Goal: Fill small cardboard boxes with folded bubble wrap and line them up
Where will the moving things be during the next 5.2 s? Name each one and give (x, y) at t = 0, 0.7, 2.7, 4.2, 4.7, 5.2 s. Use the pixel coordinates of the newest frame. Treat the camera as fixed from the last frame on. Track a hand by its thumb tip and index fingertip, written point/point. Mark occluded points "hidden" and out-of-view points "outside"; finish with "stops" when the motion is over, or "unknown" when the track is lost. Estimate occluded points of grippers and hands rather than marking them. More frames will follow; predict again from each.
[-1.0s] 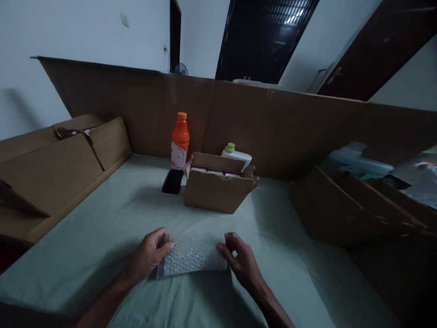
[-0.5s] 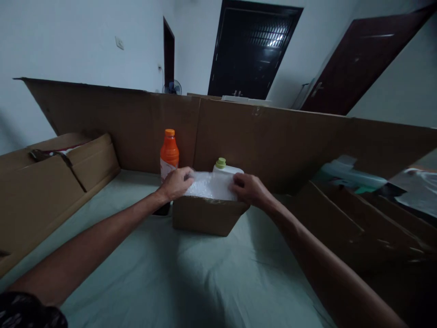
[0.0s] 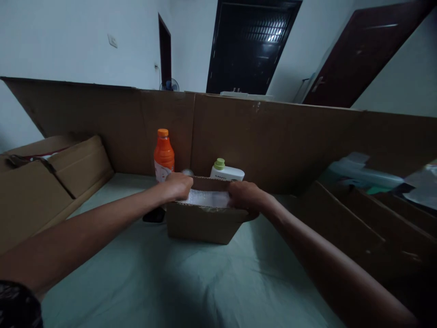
small cardboard box with purple-and-white contents: (206, 215) (206, 215) outside hidden hidden hidden
small cardboard box with white product carton: (27, 200) (27, 200) (27, 200) (27, 200) (27, 205) (127, 255)
left hand: (185, 200)/(187, 196) (179, 174)/(183, 175) outside/(352, 314) (103, 275)/(114, 267) outside outside
right hand: (232, 205)/(229, 201) (250, 190)/(242, 191) outside unknown

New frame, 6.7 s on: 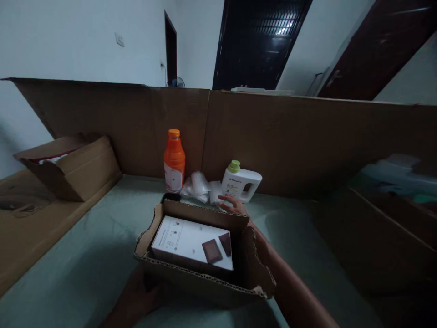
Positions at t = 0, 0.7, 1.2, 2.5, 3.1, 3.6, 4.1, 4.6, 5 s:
small cardboard box with white product carton: (201, 255) (186, 252) (177, 244) (204, 253) (214, 225) (207, 213) (208, 217) stops
clear bubble wrap sheet: hidden (316, 319) outside stops
clear bubble wrap sheet: hidden hidden hidden (274, 256) (274, 256) (274, 256) (268, 257) (262, 260) (271, 326)
left hand: (169, 280)/(164, 264) (163, 280)/(155, 258) (161, 279)/(151, 261) (174, 270)/(166, 244) (175, 246)/(175, 226) (175, 240)/(176, 221) (167, 248)/(168, 229) outside/(223, 327) outside/(214, 284)
right hand: (218, 198)/(218, 198) outside (276, 286)/(269, 280) (236, 279)/(234, 250) (234, 260)/(234, 250) (227, 240)/(230, 242) (260, 270)/(265, 263) (264, 262)/(267, 258) outside/(286, 320)

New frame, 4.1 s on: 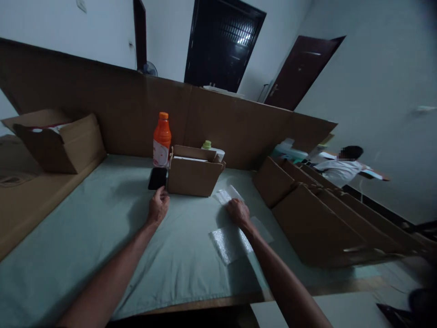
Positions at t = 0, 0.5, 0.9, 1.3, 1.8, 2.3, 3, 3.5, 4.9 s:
clear bubble wrap sheet: (236, 241) (236, 241) (236, 241) (236, 241) (236, 241) (236, 245) (216, 245) (198, 223) (194, 225)
clear bubble wrap sheet: (229, 196) (226, 198) (230, 202) (233, 214) (199, 210) (197, 215) (197, 215) hidden (194, 222)
left hand: (168, 196)/(166, 186) (209, 230)/(207, 223) (214, 217)/(200, 211) (208, 222)/(211, 222) (179, 219)/(175, 215) (194, 236)/(196, 225) (197, 238)/(194, 215) (176, 216)/(177, 209) (168, 212)/(165, 215)
right hand: (225, 203)/(228, 200) (227, 198)/(229, 197) (242, 198)/(236, 204) (269, 200)/(264, 205) (226, 209)/(228, 215) (254, 228)/(256, 231) (233, 222)/(232, 216) (223, 210)/(225, 211) (221, 220)/(223, 225)

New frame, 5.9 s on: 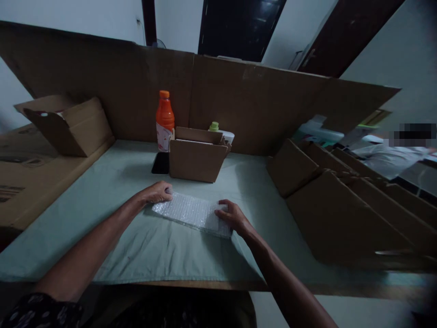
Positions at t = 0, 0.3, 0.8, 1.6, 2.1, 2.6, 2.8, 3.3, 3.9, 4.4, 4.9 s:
clear bubble wrap sheet: (193, 214) (192, 216) (188, 234) (182, 222) (178, 217) (180, 220) (180, 215) (175, 218) (179, 226) (195, 231) (202, 227)
clear bubble wrap sheet: (193, 214) (192, 216) (188, 234) (182, 222) (178, 217) (181, 220) (180, 215) (175, 219) (179, 226) (195, 232) (202, 227)
left hand: (171, 198)/(169, 198) (170, 196)/(175, 186) (183, 262)/(201, 248) (176, 236)/(172, 217) (172, 236)/(169, 216) (174, 232)/(177, 218) (175, 223)/(175, 210) (171, 236)/(174, 221) (182, 232)/(183, 224) (194, 242)/(194, 244) (192, 158)/(193, 143)
right hand: (215, 211)/(216, 204) (214, 215)/(214, 208) (215, 246)/(209, 231) (194, 229)/(194, 215) (193, 240)/(182, 236) (196, 234)/(190, 224) (191, 238)/(182, 229) (187, 227)/(184, 218) (183, 233)/(183, 215) (194, 232)/(190, 221) (209, 216)/(209, 219)

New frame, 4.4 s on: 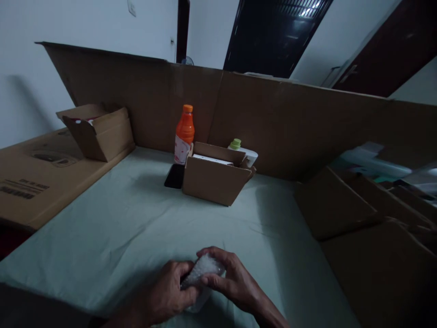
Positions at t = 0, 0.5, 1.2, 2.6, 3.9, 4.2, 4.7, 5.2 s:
small cardboard box with white product carton: (216, 175) (222, 176) (211, 219) (200, 222) (203, 234) stops
clear bubble wrap sheet: (203, 273) (204, 270) (295, 297) (255, 214) (241, 210) (239, 214) (235, 215) (340, 215)
clear bubble wrap sheet: (203, 273) (204, 270) (295, 297) (255, 214) (241, 210) (239, 214) (235, 215) (340, 215)
left hand: (200, 287)/(199, 289) (209, 181)/(211, 164) (179, 227)/(187, 234) (182, 226)/(187, 220) (225, 210)/(229, 217) (228, 212)/(233, 218) (231, 204)/(245, 208) (155, 233)/(152, 211)
right hand: (203, 279)/(198, 257) (222, 258)/(221, 258) (323, 287)/(299, 269) (259, 204)/(258, 205) (243, 213)/(245, 203) (248, 214)/(245, 208) (241, 215)/(239, 215) (258, 259)/(257, 240)

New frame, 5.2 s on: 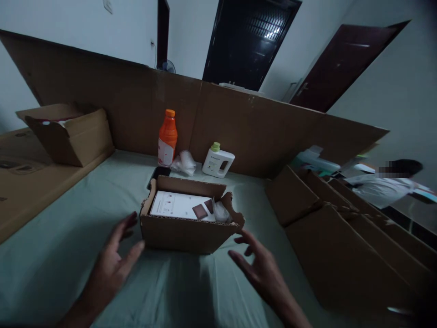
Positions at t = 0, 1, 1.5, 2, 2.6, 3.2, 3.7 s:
small cardboard box with white product carton: (188, 219) (255, 219) (274, 198) (275, 198) (273, 194) (273, 194) hidden
left hand: (141, 234)/(138, 214) (223, 216)/(222, 203) unknown
right hand: (235, 246)/(235, 230) (272, 253)/(280, 240) (273, 237)/(279, 224) (270, 238)/(273, 224) (258, 241)/(254, 232) (167, 235)/(163, 219) (149, 244)/(143, 230)

